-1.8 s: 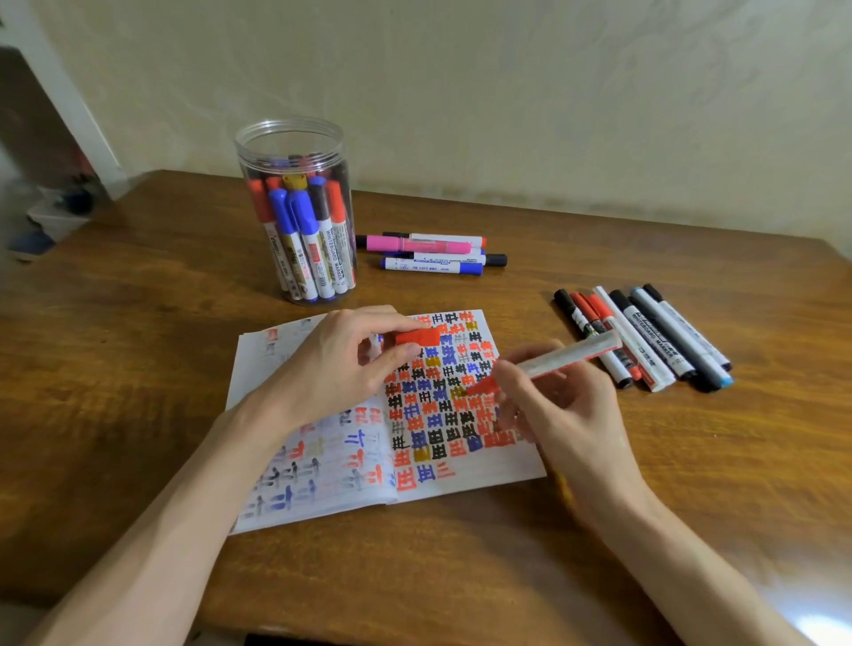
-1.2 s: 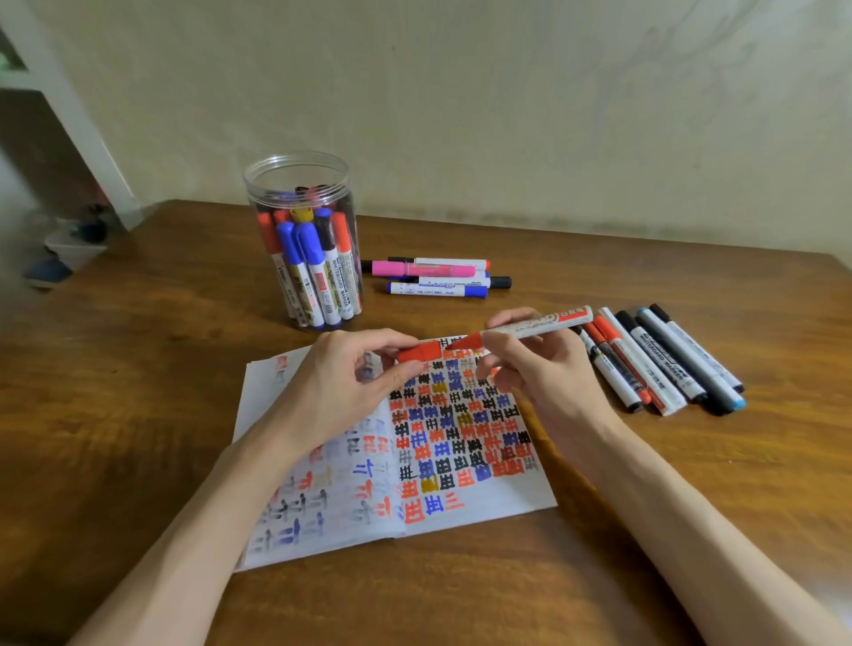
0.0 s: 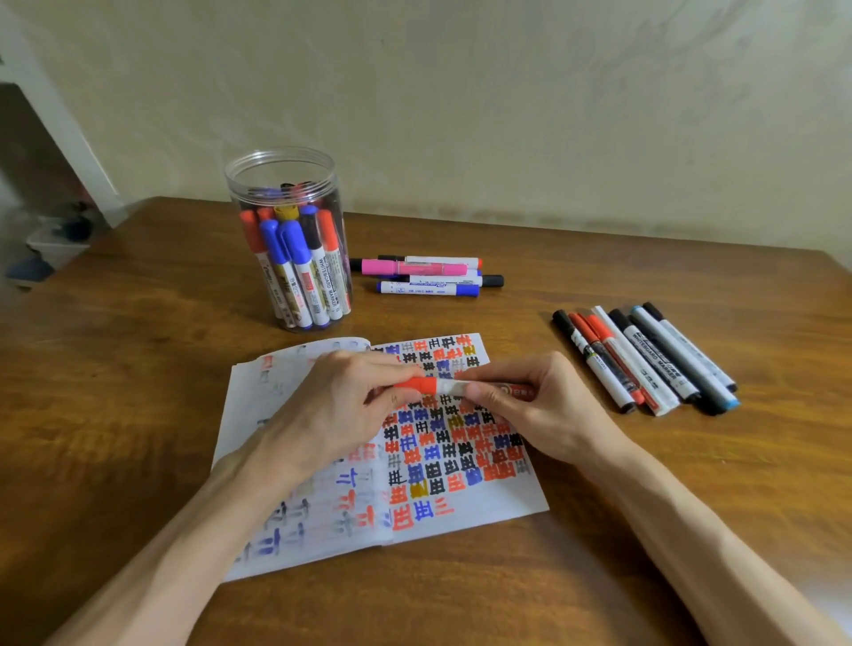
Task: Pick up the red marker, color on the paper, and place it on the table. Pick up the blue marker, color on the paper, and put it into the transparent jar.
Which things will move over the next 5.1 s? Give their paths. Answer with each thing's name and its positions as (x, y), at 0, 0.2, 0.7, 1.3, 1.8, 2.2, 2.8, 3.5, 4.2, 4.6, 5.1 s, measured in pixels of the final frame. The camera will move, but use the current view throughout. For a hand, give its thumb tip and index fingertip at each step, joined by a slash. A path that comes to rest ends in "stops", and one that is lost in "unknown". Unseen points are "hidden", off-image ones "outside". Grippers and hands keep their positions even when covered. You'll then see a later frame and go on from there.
red marker: (459, 388) (467, 382) (556, 347) (578, 347) (567, 354) (567, 367) stops
blue marker: (427, 288) (427, 288) (427, 288) (436, 292) (433, 251) (447, 338) (493, 355) (581, 312) (527, 433) (516, 446) (523, 444)
left hand: (418, 396)/(433, 367) (427, 393)/(442, 359) (443, 378)/(457, 316) (427, 302)/(430, 273) (439, 270)/(425, 259) (444, 349)/(440, 334) (442, 375)/(430, 401) (364, 347)/(374, 376) (406, 360)/(411, 337) stops
right hand: (471, 391)/(459, 379) (471, 387)/(464, 377) (537, 338)/(554, 340) (559, 341)/(564, 328) (541, 339)/(540, 332) (472, 352)/(461, 362) (466, 344)/(462, 388) (546, 302)/(534, 341) (465, 453)/(469, 463) (457, 465)/(455, 480) (465, 460)/(467, 480)

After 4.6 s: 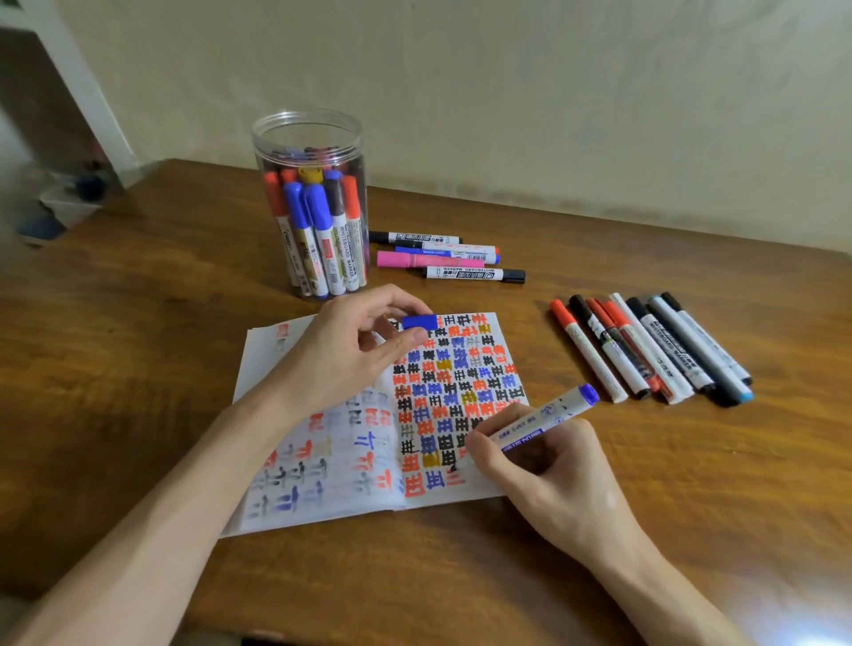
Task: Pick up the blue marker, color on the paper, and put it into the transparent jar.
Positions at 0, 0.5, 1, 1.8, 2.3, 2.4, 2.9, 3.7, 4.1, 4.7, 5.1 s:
blue marker: (532, 422) (539, 421) (542, 418) (539, 420) (540, 421) (539, 421) (545, 418) (544, 415) (589, 351) (517, 274) (489, 290)
right hand: (472, 437)/(469, 451) (480, 433)/(481, 452) (482, 433)/(484, 454) (474, 444)/(479, 461) (476, 435)/(484, 452) (478, 437)/(483, 450) (482, 432)/(488, 452) (482, 435)/(490, 453) (528, 352)/(527, 355) (468, 276)/(466, 296) (445, 299)/(443, 301)

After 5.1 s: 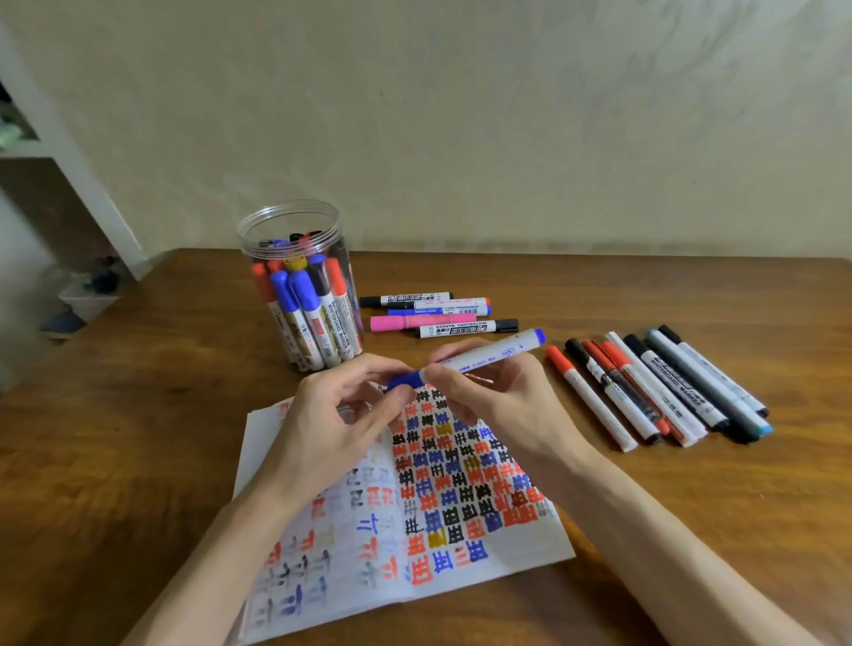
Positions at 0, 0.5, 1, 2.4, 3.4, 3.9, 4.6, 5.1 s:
blue marker: (473, 358) (449, 380) (444, 380) (464, 190) (421, 256) (402, 267) (397, 246) (386, 255)
transparent jar of markers: (305, 290) (305, 290) (305, 290) (343, 296) (363, 310) (361, 311) (351, 298) (363, 302)
left hand: (408, 392)/(413, 372) (389, 378)/(399, 364) (385, 374)/(399, 365) (385, 354)/(297, 265) (398, 358)/(323, 273) (403, 360)/(322, 267) (390, 348)/(311, 251) (407, 360)/(330, 252)
right hand: (432, 370)/(431, 370) (457, 381)/(452, 385) (449, 382)/(445, 386) (446, 210)/(449, 207) (412, 267)/(408, 259) (402, 283)/(404, 260) (404, 251)/(404, 237) (410, 257)/(411, 235)

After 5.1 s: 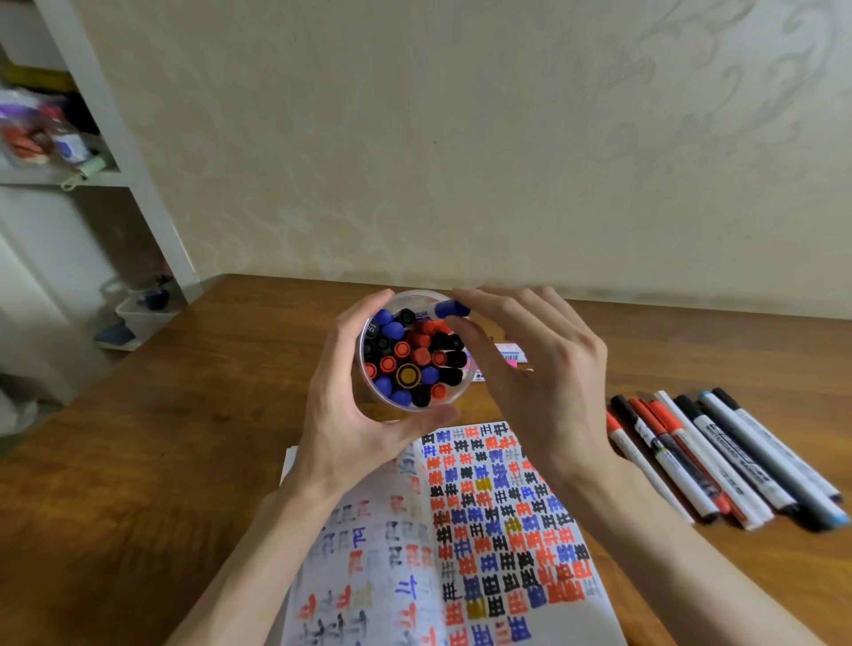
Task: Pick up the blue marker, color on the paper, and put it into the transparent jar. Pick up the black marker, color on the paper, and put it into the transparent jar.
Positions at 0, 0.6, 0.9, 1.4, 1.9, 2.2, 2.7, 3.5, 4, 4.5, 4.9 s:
blue marker: (443, 310) (410, 306) (402, 308) hidden hidden hidden hidden hidden hidden hidden hidden
black marker: (472, 376) (472, 376) (472, 376) (472, 376) (504, 377) (500, 385) (531, 382) (563, 456) (582, 451) (595, 481) (641, 580)
transparent jar of markers: (415, 353) (401, 344) (399, 344) (357, 321) (345, 323) (350, 328) stops
left hand: (457, 416)/(386, 301) (445, 392)/(371, 295) (439, 393)/(365, 294) (402, 349)/(318, 278) (380, 332)/(301, 278) (386, 348)/(305, 286) (442, 380)/(432, 356) (500, 465)/(504, 472) (489, 473)/(487, 511) (478, 452)/(487, 465) (481, 456)/(487, 455)
right hand: (467, 314)/(470, 293) (434, 335)/(425, 303) (426, 349)/(413, 305) (466, 332)/(456, 300) (511, 380)/(508, 355) (506, 382)/(510, 369) (522, 371)/(514, 385) (529, 433)/(520, 463) (557, 432)/(545, 451) (555, 446)/(544, 460) (565, 565)/(572, 582)

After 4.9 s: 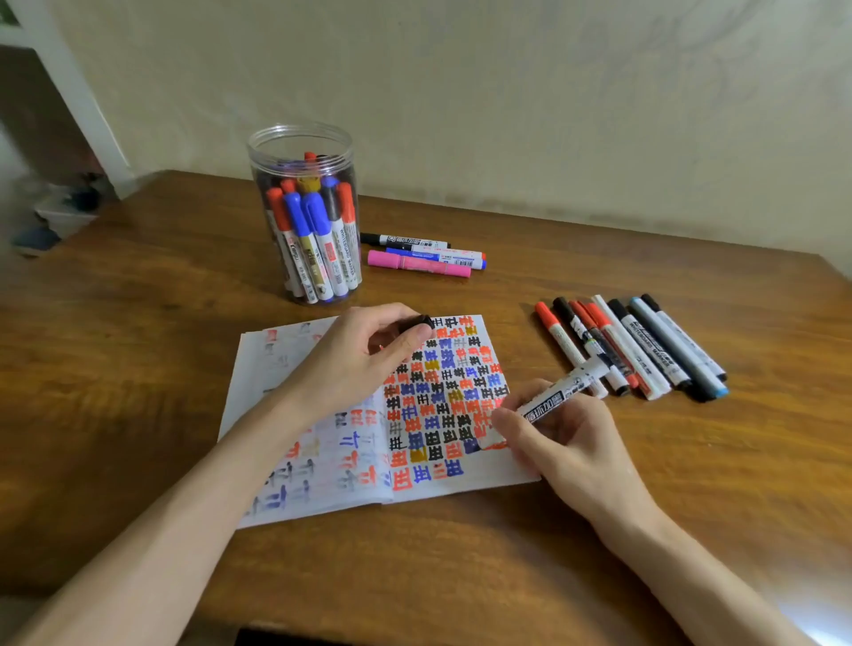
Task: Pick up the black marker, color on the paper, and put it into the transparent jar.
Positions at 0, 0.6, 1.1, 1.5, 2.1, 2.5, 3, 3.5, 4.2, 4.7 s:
black marker: (552, 398) (536, 409) (535, 412) (537, 413) (540, 410) (541, 412) (542, 410) (545, 404) (566, 325) (512, 285)
left hand: (429, 330)/(435, 333) (436, 342)/(441, 327) (435, 341)/(442, 328) (435, 342)/(441, 326) (434, 340)/(441, 327) (436, 340)/(441, 326) (434, 342)/(441, 330) (436, 341)/(442, 331) (426, 329)/(425, 316) (416, 318)/(420, 305)
right hand: (496, 414)/(500, 428) (481, 432)/(491, 449) (479, 435)/(489, 452) (478, 437)/(490, 453) (485, 426)/(493, 441) (480, 432)/(487, 443) (484, 428)/(495, 442) (489, 426)/(500, 445) (513, 328)/(514, 335) (473, 292)/(467, 296)

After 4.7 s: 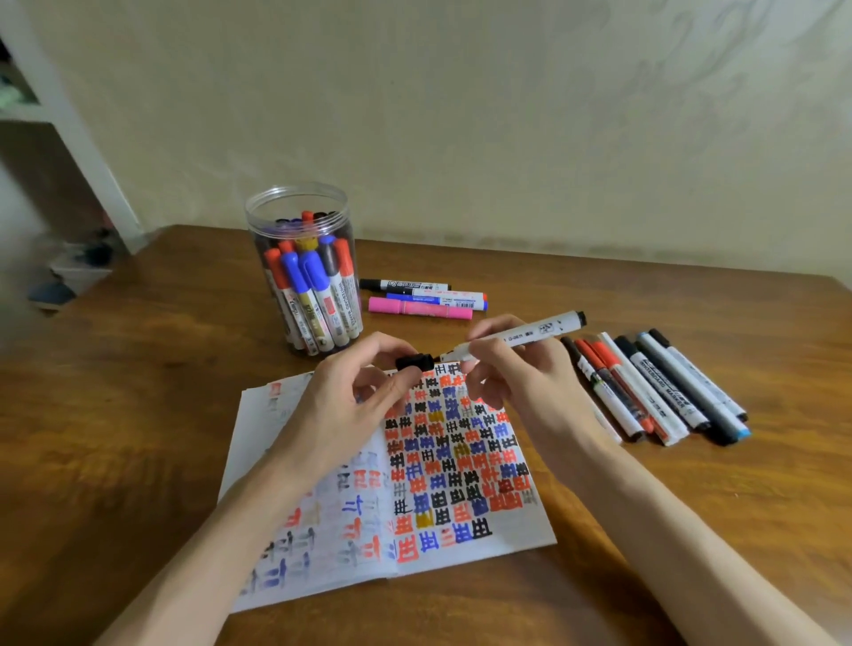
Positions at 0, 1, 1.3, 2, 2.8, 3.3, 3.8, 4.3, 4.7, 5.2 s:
black marker: (513, 337) (459, 372) (459, 374) (429, 332) (492, 194) (433, 239) (417, 229) (409, 225) (391, 248) hidden
transparent jar of markers: (307, 273) (307, 273) (307, 273) (307, 273) (351, 274) (382, 295) (383, 295) (383, 283) (389, 291) (341, 273)
left hand: (417, 373)/(420, 358) (403, 376)/(408, 358) (410, 379)/(414, 365) (401, 326)/(362, 268) (385, 338)/(316, 244) (410, 355)/(341, 246) (409, 357)/(344, 251) (414, 339)/(344, 229) (415, 348)/(355, 232) (382, 313)/(295, 216)
right hand: (473, 344)/(468, 348) (478, 385)/(471, 365) (476, 384)/(470, 368) (428, 344)/(425, 324) (484, 195)/(479, 191) (424, 253)/(424, 232) (444, 232)/(484, 188) (440, 227)/(458, 226) (415, 257)/(407, 256) (422, 249)/(418, 219)

